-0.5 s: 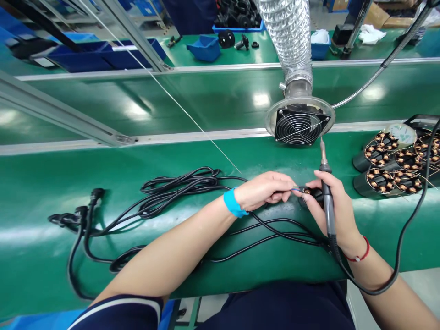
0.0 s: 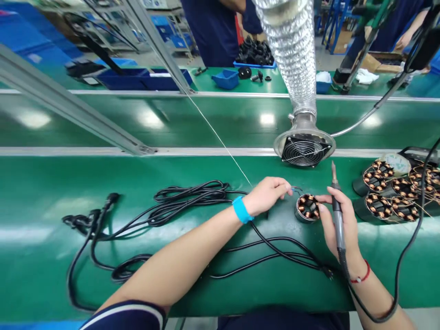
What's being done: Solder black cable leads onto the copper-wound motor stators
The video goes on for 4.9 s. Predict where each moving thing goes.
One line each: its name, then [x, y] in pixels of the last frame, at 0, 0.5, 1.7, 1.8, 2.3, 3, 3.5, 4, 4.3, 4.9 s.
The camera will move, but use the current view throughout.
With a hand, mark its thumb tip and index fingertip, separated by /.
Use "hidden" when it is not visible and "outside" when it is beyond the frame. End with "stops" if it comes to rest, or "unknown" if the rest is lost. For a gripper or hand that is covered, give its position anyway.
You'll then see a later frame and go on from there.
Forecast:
soldering iron: [338, 214] [334, 224] [358, 216] [352, 218] [323, 210] [324, 214] [319, 214] [319, 218] [320, 217] [328, 207]
copper-wound motor stator: [307, 208] [262, 166] stops
copper-wound motor stator: hidden hidden [357, 204] [345, 204] [309, 204] [308, 205] [305, 207] [304, 210] [305, 214] [315, 205]
black power cable: [194, 193] [183, 193] [191, 191] stops
thin solder wire: [213, 131] [158, 124] [204, 126] [204, 125] [191, 113] [163, 80] [190, 116] [207, 120] [213, 119] [199, 139]
left hand: [290, 186]/[291, 197] [246, 143]/[250, 147] [300, 217]/[293, 223] [298, 206]/[291, 209] [296, 187]/[295, 187] [292, 200]/[285, 202] [298, 192]/[292, 201] [296, 190]/[294, 197] [289, 198]/[289, 205] [299, 227]/[297, 223]
right hand: [320, 206]/[325, 190] [317, 208]/[317, 195] [360, 205]/[357, 197] [350, 209]/[341, 200] [307, 209]/[319, 193] [304, 213]/[314, 193] [301, 216]/[309, 197] [304, 222]/[306, 202] [307, 226]/[306, 200] [314, 217]/[319, 188]

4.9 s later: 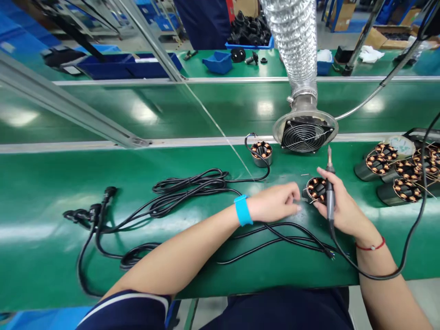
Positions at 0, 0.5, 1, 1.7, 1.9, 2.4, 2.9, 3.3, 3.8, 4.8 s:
soldering iron: [330, 192] [365, 197] [375, 200] [371, 200] [379, 198] [373, 214] [364, 211] [349, 209] [339, 206] [350, 218]
thin solder wire: [210, 116] [210, 116] [210, 116] [210, 116] [210, 116] [186, 108] [184, 113] [190, 110] [198, 114] [206, 123]
left hand: [301, 213]/[299, 209] [298, 247]/[302, 239] [300, 243]/[303, 243] [304, 243]/[299, 244] [310, 229]/[299, 232] [313, 207]/[302, 217] [314, 197]/[302, 203] [318, 205]/[308, 217] [308, 201]/[303, 204] [296, 176]/[298, 181]
right hand: [315, 202]/[320, 173] [346, 187]/[354, 173] [354, 185]/[363, 172] [351, 186]/[356, 174] [358, 188]/[358, 174] [343, 205]/[356, 188] [334, 203]/[343, 187] [324, 208]/[332, 190] [321, 203]/[326, 186] [328, 210]/[324, 197]

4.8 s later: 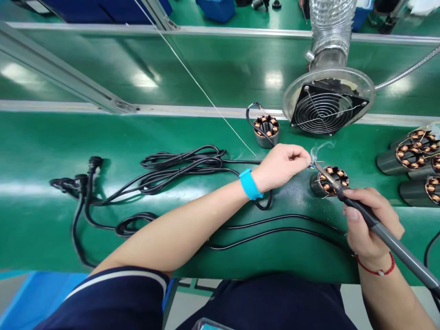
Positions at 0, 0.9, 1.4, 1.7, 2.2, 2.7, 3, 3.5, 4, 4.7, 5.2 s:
soldering iron: [375, 225] [366, 214] [354, 189] [343, 185] [347, 186] [344, 187] [342, 181] [391, 246] [376, 244] [375, 244] [371, 204]
black power cable: [158, 181] [158, 180] [146, 182] [143, 182] [137, 185] [144, 184] [146, 185] [152, 184] [157, 184] [157, 184] [151, 186]
thin solder wire: [196, 82] [196, 84] [183, 67] [175, 63] [194, 61] [190, 69] [186, 74] [186, 80] [192, 86] [191, 86] [187, 79]
left hand: [307, 162]/[308, 169] [308, 162]/[310, 168] [311, 163]/[310, 170] [313, 166]/[311, 173] [310, 170]/[311, 177] [302, 168]/[305, 174] [305, 169]/[305, 173] [307, 173]/[308, 176] stops
right hand: [344, 209]/[343, 194] [340, 203]/[355, 183] [331, 182]/[335, 161] [325, 176]/[331, 154] [322, 177]/[337, 153] [321, 180]/[328, 156] [324, 170]/[335, 147] [362, 224]/[360, 210] [352, 224]/[345, 211] [352, 224]/[347, 210] [341, 182]/[350, 155]

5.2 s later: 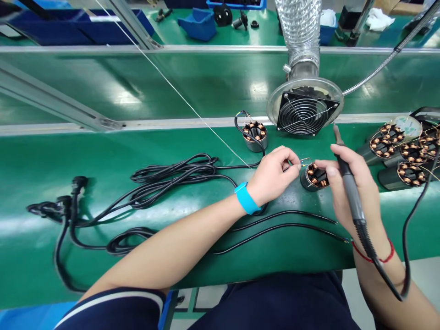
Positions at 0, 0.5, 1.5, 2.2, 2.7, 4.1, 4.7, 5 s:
soldering iron: [351, 188] [332, 187] [336, 189] [366, 201] [338, 190] [360, 237] [354, 206] [350, 197]
black power cable: [148, 194] [150, 192] [151, 192] [153, 193] [153, 194] [161, 196] [158, 196] [149, 197]
thin solder wire: [179, 93] [182, 89] [213, 88] [199, 95] [197, 97] [212, 113] [209, 111] [195, 101]
left hand: [296, 167]/[298, 170] [300, 172]/[299, 175] [295, 171]/[302, 178] [294, 179]/[299, 182] [294, 177]/[298, 180] [297, 176]/[301, 181] stops
right hand: [325, 173]/[329, 148] [312, 177]/[322, 156] [311, 186]/[316, 158] [333, 184]/[341, 159] [318, 176]/[319, 162] [336, 222]/[339, 212] [333, 201]/[345, 176] [324, 188]/[325, 164]

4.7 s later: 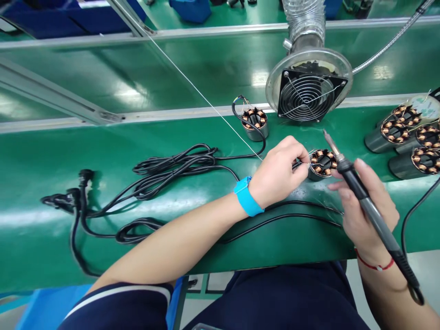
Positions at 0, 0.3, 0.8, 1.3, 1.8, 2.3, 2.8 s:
soldering iron: [361, 194] [357, 185] [335, 165] [340, 168] [336, 169] [336, 170] [358, 170]
copper-wound motor stator: [255, 124] [255, 124] [255, 124] [255, 124] [255, 124] [255, 124] [253, 114]
copper-wound motor stator: [322, 164] [322, 164] [317, 164] [320, 169] [319, 169] [316, 165] [270, 140]
black power cable: [153, 185] [143, 186] [132, 186] [145, 179] [146, 181] [140, 181] [139, 185]
thin solder wire: [195, 87] [177, 75] [113, 59] [157, 54] [139, 45] [141, 33] [157, 60]
left hand: [299, 164]/[305, 170] [301, 163]/[307, 169] [299, 161]/[294, 162] [310, 159]/[304, 162] [312, 165]/[304, 171] [319, 170]/[309, 178] [253, 119]/[252, 116]
right hand: [338, 190]/[352, 162] [328, 177]/[330, 150] [313, 169]/[313, 139] [315, 172]/[323, 140] [313, 172]/[318, 142] [317, 162]/[319, 143] [339, 159]/[341, 139]

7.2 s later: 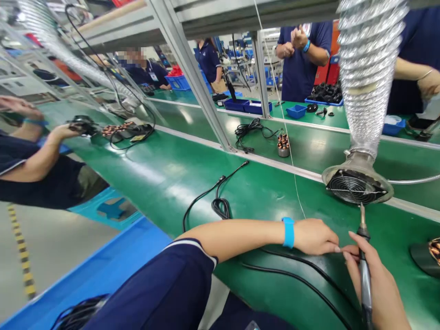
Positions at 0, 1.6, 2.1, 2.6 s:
soldering iron: [364, 270] hidden hidden outside
black power cable: [221, 209] [228, 205] stops
thin solder wire: [282, 115] [276, 148] stops
left hand: [340, 254]/[332, 253] [287, 264]/[296, 253] [306, 275]/[304, 278] [307, 252]/[308, 257]

